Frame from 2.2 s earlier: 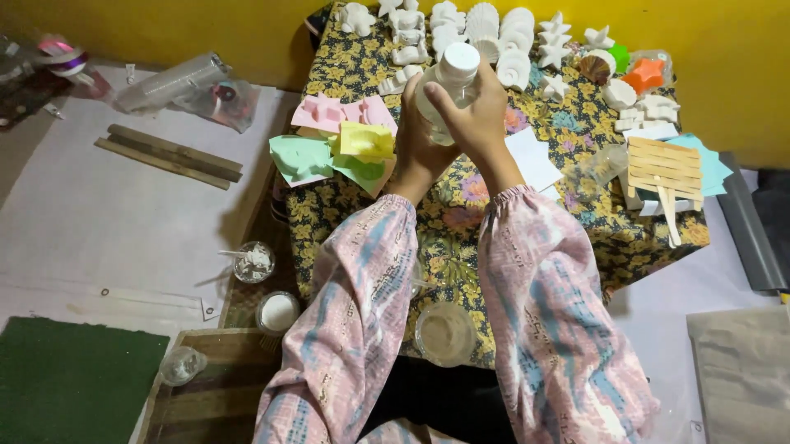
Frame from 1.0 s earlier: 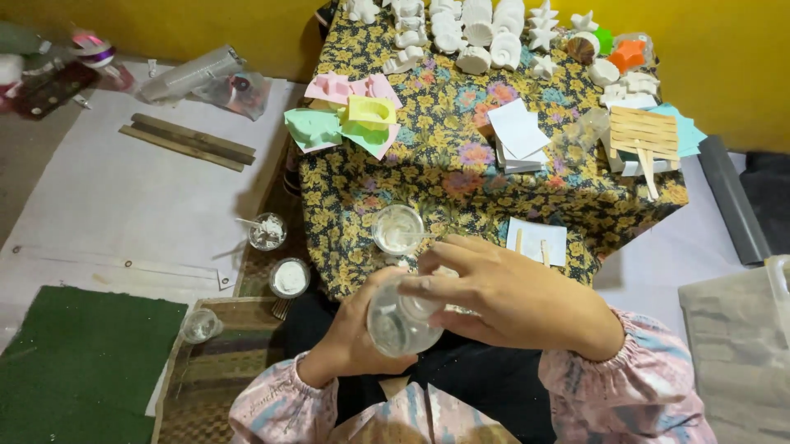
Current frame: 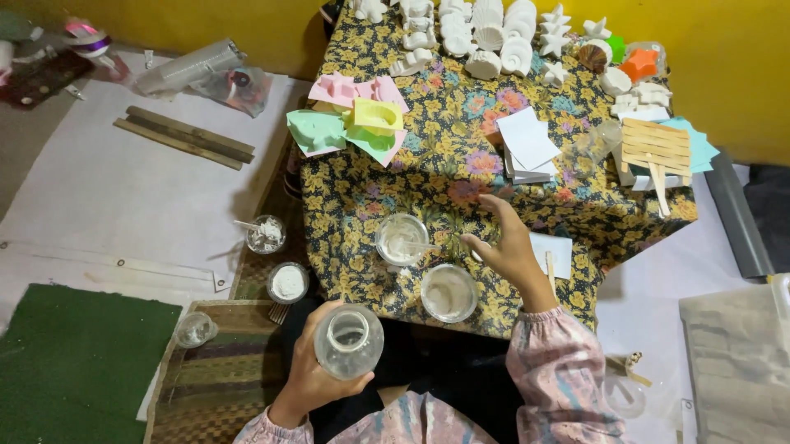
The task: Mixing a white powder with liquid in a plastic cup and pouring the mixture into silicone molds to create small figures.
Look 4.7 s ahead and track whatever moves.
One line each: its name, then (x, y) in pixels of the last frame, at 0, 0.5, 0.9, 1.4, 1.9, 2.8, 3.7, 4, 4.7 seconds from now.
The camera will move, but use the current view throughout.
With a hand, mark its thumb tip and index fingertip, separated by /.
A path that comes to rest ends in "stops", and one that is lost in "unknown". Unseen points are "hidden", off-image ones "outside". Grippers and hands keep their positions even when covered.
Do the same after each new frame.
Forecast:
clear plastic bottle: (348, 343) (350, 323) (348, 312) (349, 289) (370, 277) (387, 288) (374, 295) (378, 293) (372, 291)
clear plastic cup with white residue: (402, 241) (400, 235) (545, 129) (605, 91) (610, 109) stops
left hand: (371, 375)/(343, 305) (374, 352)/(342, 288) (373, 341)/(339, 280) (373, 317)/(337, 257) (393, 300)/(361, 241) (392, 316)/(384, 255) (380, 322)/(400, 264) (382, 321)/(409, 261) (375, 315)/(409, 255)
right hand: (460, 238)/(481, 196) (402, 262)/(393, 204) (545, 156)/(555, 80) (600, 90)/(628, 66) (596, 91)/(660, 36) (426, 308)/(449, 288) stops

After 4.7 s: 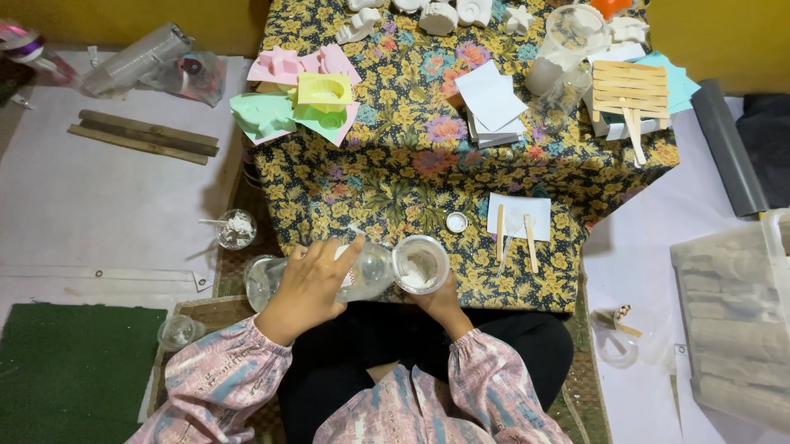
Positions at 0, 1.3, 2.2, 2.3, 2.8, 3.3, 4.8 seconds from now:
clear plastic bottle: (328, 276) (326, 273) (332, 270) (330, 270) (327, 270) (328, 269) (389, 41)
left hand: (337, 300)/(362, 235) (332, 299)/(361, 232) (342, 296)/(367, 229) (338, 294)/(365, 228) (335, 295)/(366, 228) (335, 292)/(367, 226) (427, 69)/(363, 17)
right hand: (398, 283)/(420, 263) (395, 284)/(418, 263) (396, 283)/(419, 260) (396, 283)/(420, 260) (400, 283)/(422, 261) (397, 281)/(422, 261) (500, 262)/(502, 255)

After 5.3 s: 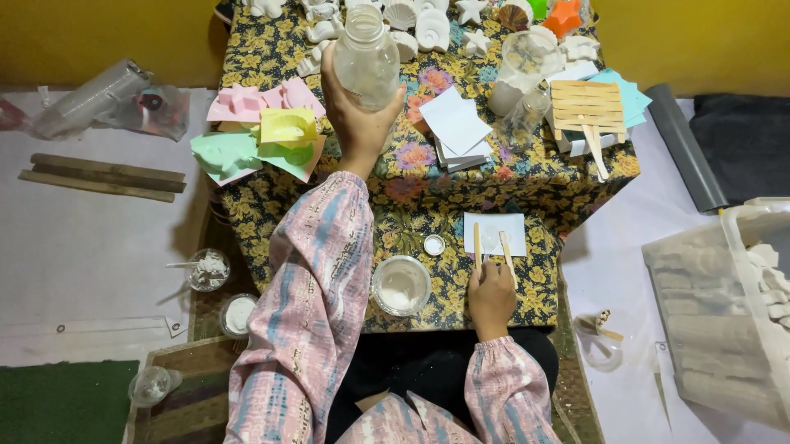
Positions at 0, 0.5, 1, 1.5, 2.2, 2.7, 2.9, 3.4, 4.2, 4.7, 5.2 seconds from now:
clear plastic bottle: (367, 64) (368, 64) (363, 91) stops
clear plastic cup with white powder: (400, 285) (400, 285) (400, 285) (392, 284) (408, 282) (409, 283) (409, 284) (412, 282) stops
wooden craft stick: (476, 253) (482, 247) (471, 271) (386, 283) hidden hidden hidden hidden hidden hidden hidden
left hand: (403, 88)/(335, 43) (404, 100)/(332, 49) (314, 242)/(267, 195) (415, 298)/(385, 258) (414, 303)/(397, 261) (415, 300)/(400, 261) (416, 300)/(400, 260) (417, 299)/(402, 261) stops
right hand: (477, 272)/(483, 268) (486, 273)/(486, 264) (487, 286)/(491, 279) (398, 281)/(396, 285) (410, 287)/(412, 296) (395, 283)/(401, 286) (420, 275)/(414, 275) (412, 285)/(406, 293) (409, 292)/(416, 295) (426, 288)/(425, 292) (426, 282)/(427, 290)

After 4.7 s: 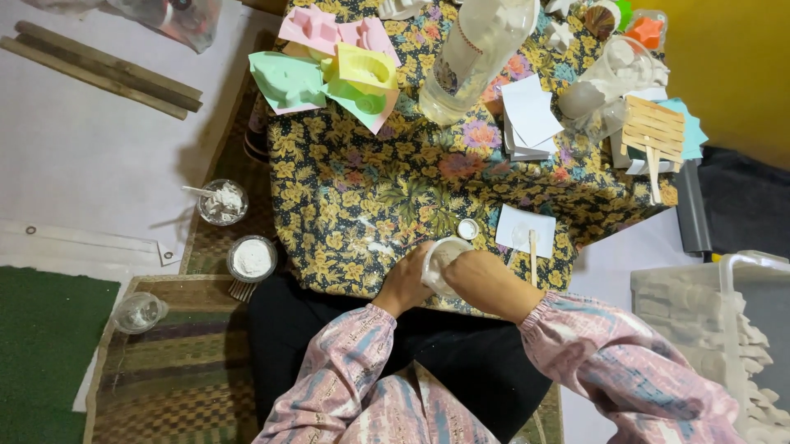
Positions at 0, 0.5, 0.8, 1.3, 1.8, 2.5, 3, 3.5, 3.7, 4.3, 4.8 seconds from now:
clear plastic cup with white powder: (447, 266) (447, 265) (450, 267) (448, 267) (441, 276) (439, 276) (435, 277) (440, 279) (441, 280) (442, 274) (440, 273)
left hand: (445, 281)/(438, 244) (447, 280)/(439, 243) (447, 283)/(439, 243) (448, 284)/(441, 244) (445, 290)/(440, 250) (435, 279)/(441, 248) stops
right hand: (465, 274)/(463, 277) (464, 267)/(463, 275) (451, 268)/(454, 273) (451, 275)/(452, 279) (454, 283)/(456, 287) (447, 282)/(447, 286) (450, 291)/(451, 298) (438, 288)/(436, 274) (446, 290)/(445, 272) (455, 274)/(452, 275) (446, 280)/(445, 287)

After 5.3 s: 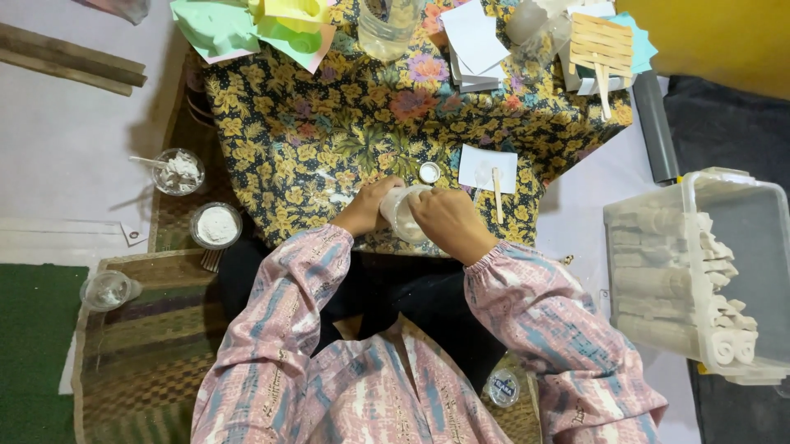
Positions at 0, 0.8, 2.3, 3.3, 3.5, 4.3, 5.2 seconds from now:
right hand: (426, 204)/(428, 212) (420, 202)/(421, 209) (417, 197)/(419, 203) (410, 202)/(416, 209) (415, 200)/(417, 201) (417, 196)/(422, 203) (424, 199)/(422, 197)

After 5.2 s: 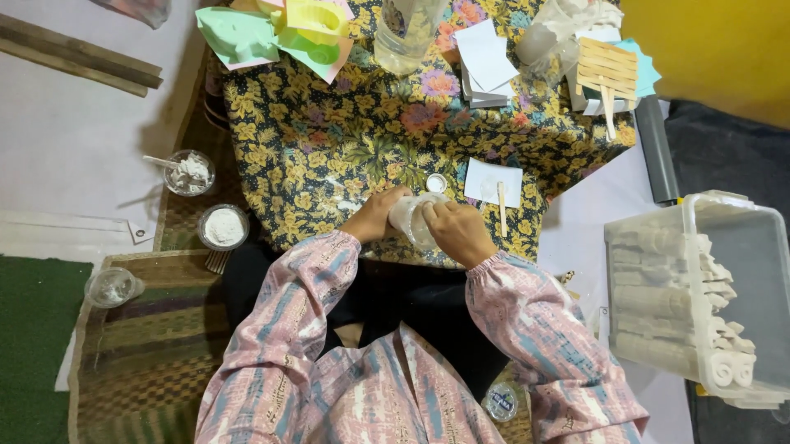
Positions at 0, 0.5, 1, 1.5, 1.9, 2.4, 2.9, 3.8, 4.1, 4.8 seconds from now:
right hand: (431, 208)/(429, 207) (425, 220)/(427, 226) (420, 220)/(428, 226) (431, 208)/(432, 214) (430, 226)/(435, 230) (435, 205)/(434, 208) (427, 209)/(429, 215) (427, 210)/(431, 218) (437, 223)/(438, 231) (429, 223)/(437, 230)

